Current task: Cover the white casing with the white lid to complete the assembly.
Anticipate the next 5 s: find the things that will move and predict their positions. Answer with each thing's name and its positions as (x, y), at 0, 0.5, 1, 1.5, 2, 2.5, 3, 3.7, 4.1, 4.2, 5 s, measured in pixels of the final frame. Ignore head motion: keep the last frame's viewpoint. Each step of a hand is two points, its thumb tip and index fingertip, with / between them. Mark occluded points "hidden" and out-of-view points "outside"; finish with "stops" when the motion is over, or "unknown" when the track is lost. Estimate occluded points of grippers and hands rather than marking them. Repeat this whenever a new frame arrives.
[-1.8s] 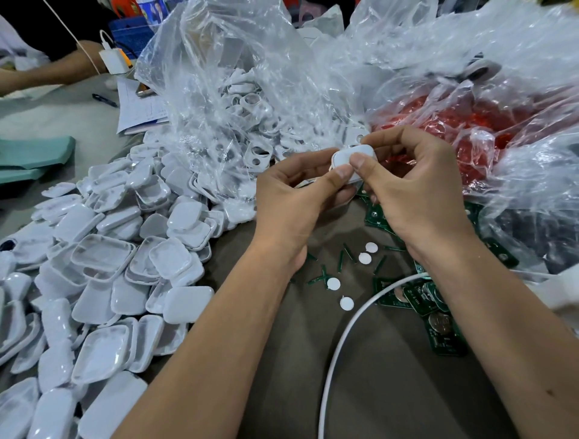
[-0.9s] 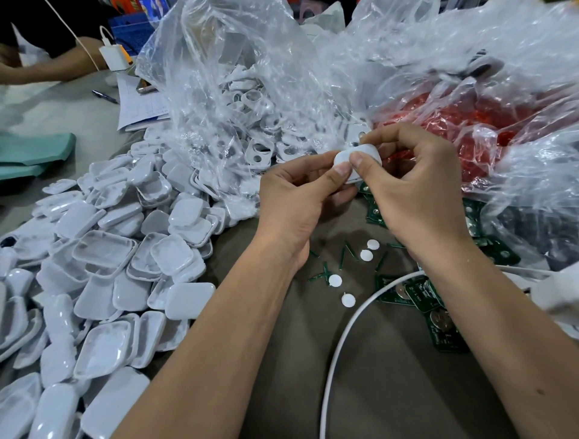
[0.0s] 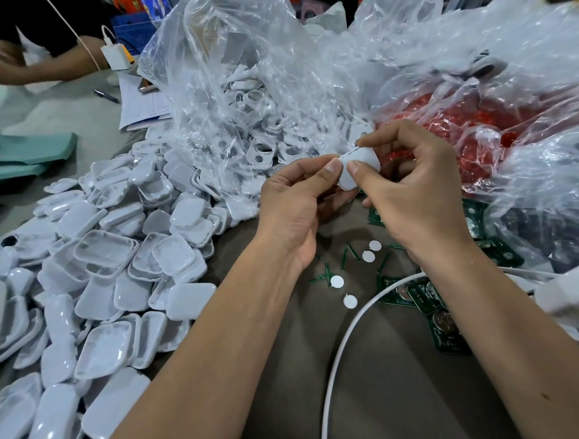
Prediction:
white remote casing with lid: (358, 166) (360, 162) (362, 164) (355, 160) (353, 161) (351, 166) (350, 168) (346, 155) (335, 164) (335, 166) (322, 182)
left hand: (339, 170)/(340, 169) (345, 171)/(342, 165) (344, 172)/(343, 169) (350, 171)/(345, 161) (349, 178)/(345, 157) (347, 179)/(343, 167) (346, 184)/(342, 168) (343, 153)/(344, 148) (327, 153)/(347, 166) (329, 156)/(348, 172) (318, 158)/(335, 180)
right hand: (352, 160)/(361, 145) (352, 158)/(368, 143) (353, 158)/(373, 150) (366, 149)/(372, 146) (363, 150)/(367, 148) (358, 157)/(357, 151) (355, 168)/(358, 159) (362, 145)/(362, 156) (329, 172)/(340, 138) (329, 174)/(334, 145) (326, 192)/(323, 148)

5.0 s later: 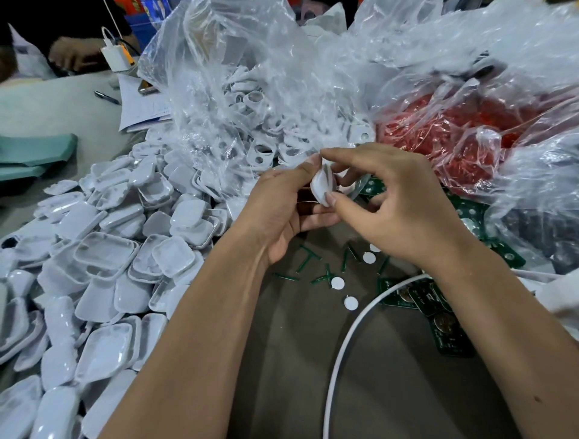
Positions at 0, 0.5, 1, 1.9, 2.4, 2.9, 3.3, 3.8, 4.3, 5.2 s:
white remote casing with lid: (323, 184) (350, 178) (347, 159) (351, 148) (350, 143) (350, 142) (351, 139) (355, 149) (340, 150) (341, 172)
left hand: (319, 159)/(336, 181) (330, 177)/(337, 181) (336, 166)/(336, 155) (338, 163)/(325, 128) (328, 161)/(326, 144) (328, 152)/(336, 152) (329, 148)/(337, 156) (334, 149)/(339, 139) (317, 137)/(331, 155) (334, 229)/(325, 194)
right hand: (326, 194)/(323, 149) (333, 188)/(354, 163) (346, 167)/(357, 161) (351, 159)/(364, 150) (359, 145)/(368, 130) (360, 144)/(359, 174) (361, 138)/(361, 185) (370, 136)/(381, 178) (357, 142)/(352, 140) (349, 149)/(342, 177)

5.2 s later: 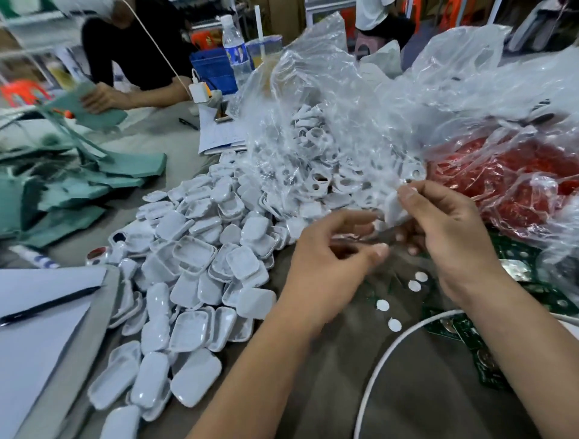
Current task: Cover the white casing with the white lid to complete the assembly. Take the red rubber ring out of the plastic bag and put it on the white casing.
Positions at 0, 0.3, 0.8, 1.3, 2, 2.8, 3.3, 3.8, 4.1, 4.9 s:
white remote casing with lid: (395, 208) (300, 228) outside outside outside hidden hidden hidden hidden hidden
white casing with holes: hidden hidden hidden hidden hidden hidden hidden hidden (395, 121) outside
right hand: (402, 187)/(393, 210) (316, 196)/(326, 232) outside outside outside (544, 178)/(544, 178) (541, 161)/(549, 151) (542, 149)/(545, 139) (553, 142)/(527, 142) outside

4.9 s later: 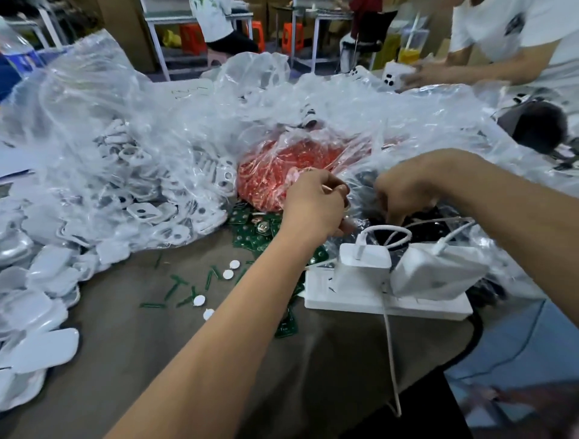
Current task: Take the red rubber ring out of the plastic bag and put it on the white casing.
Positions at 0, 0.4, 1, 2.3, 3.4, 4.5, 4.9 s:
white casing with holes: (338, 196) (252, 195) (162, 234) (161, 224) (179, 248) (184, 221) (173, 222)
red rubber ring: hidden hidden hidden (192, 207) (184, 216) (204, 205) (196, 207)
black oval button piece: hidden (282, 154) hidden (207, 261) stops
left hand: (337, 189)/(344, 192) (244, 174)/(247, 181) (151, 213)/(153, 218) (189, 217)/(185, 218) (186, 227)/(191, 234) (177, 214)/(182, 205) (166, 208)/(167, 208)
right hand: (390, 228)/(405, 218) (271, 148)/(291, 147) (184, 245)/(190, 244) (201, 208)/(202, 193) (192, 209)/(192, 202) (203, 191)/(202, 191) (200, 198)/(204, 198)

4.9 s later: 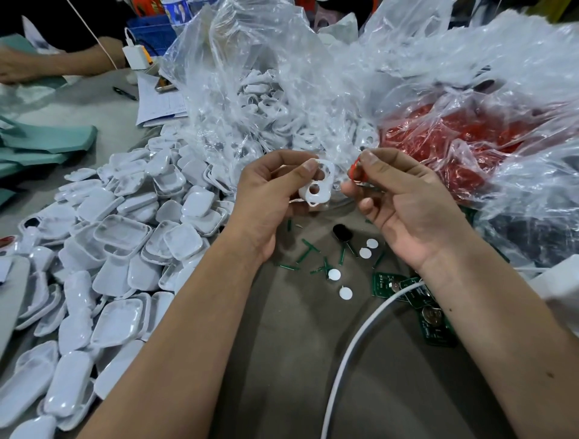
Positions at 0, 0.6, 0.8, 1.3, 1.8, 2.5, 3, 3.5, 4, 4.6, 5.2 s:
white casing with holes: (318, 183) (330, 184) (340, 186) (342, 183) (338, 177) (340, 182) (342, 183) (342, 183) (351, 183) (334, 190) (332, 188)
red rubber ring: (355, 169) (333, 179) (339, 177) (340, 174) (339, 174) (341, 172) (337, 174) (338, 174) (346, 166) (336, 170) (334, 173)
left hand: (314, 167)/(315, 167) (320, 182)/(317, 175) (327, 183)/(324, 176) (328, 185)/(327, 177) (351, 192)/(327, 176) (334, 179)/(328, 171) (347, 186)/(331, 166) (327, 166)/(330, 170) (341, 171)/(340, 168) (334, 169)/(330, 170) (325, 165)/(324, 164)
right hand: (364, 159)/(365, 161) (341, 174)/(346, 175) (347, 168)/(351, 171) (350, 163)/(353, 169) (351, 160)/(354, 169) (348, 174)/(343, 169) (344, 169)/(347, 173) (345, 173)/(341, 161) (353, 166)/(352, 156) (336, 170)/(344, 163) (337, 169)/(344, 160)

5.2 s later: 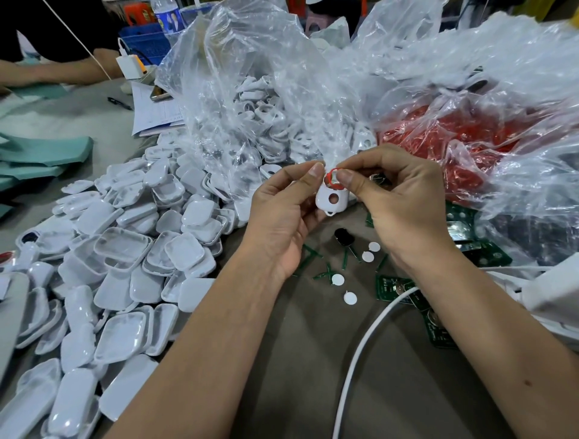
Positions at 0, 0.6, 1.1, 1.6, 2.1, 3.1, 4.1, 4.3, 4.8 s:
white casing with holes: (332, 193) (329, 197) (333, 199) (333, 201) (332, 198) (338, 194) (339, 194) (340, 197) (309, 189)
red rubber ring: (334, 178) (332, 185) (332, 186) (336, 190) (333, 186) (340, 182) (337, 184) (335, 187) (308, 180)
left hand: (324, 171)/(324, 170) (323, 175)/(324, 176) (322, 178)/(325, 179) (331, 180)/(324, 179) (329, 180)/(326, 176) (336, 181)/(333, 182) (335, 187)/(332, 186) (339, 195)/(330, 192) (307, 187)/(303, 182)
right hand: (337, 173)/(343, 165) (336, 180)/(340, 174) (336, 183)/(340, 176) (338, 185)/(340, 180) (340, 179)/(332, 183) (344, 174)/(337, 182) (345, 175)/(341, 179) (342, 179)/(340, 182) (321, 234)/(346, 229)

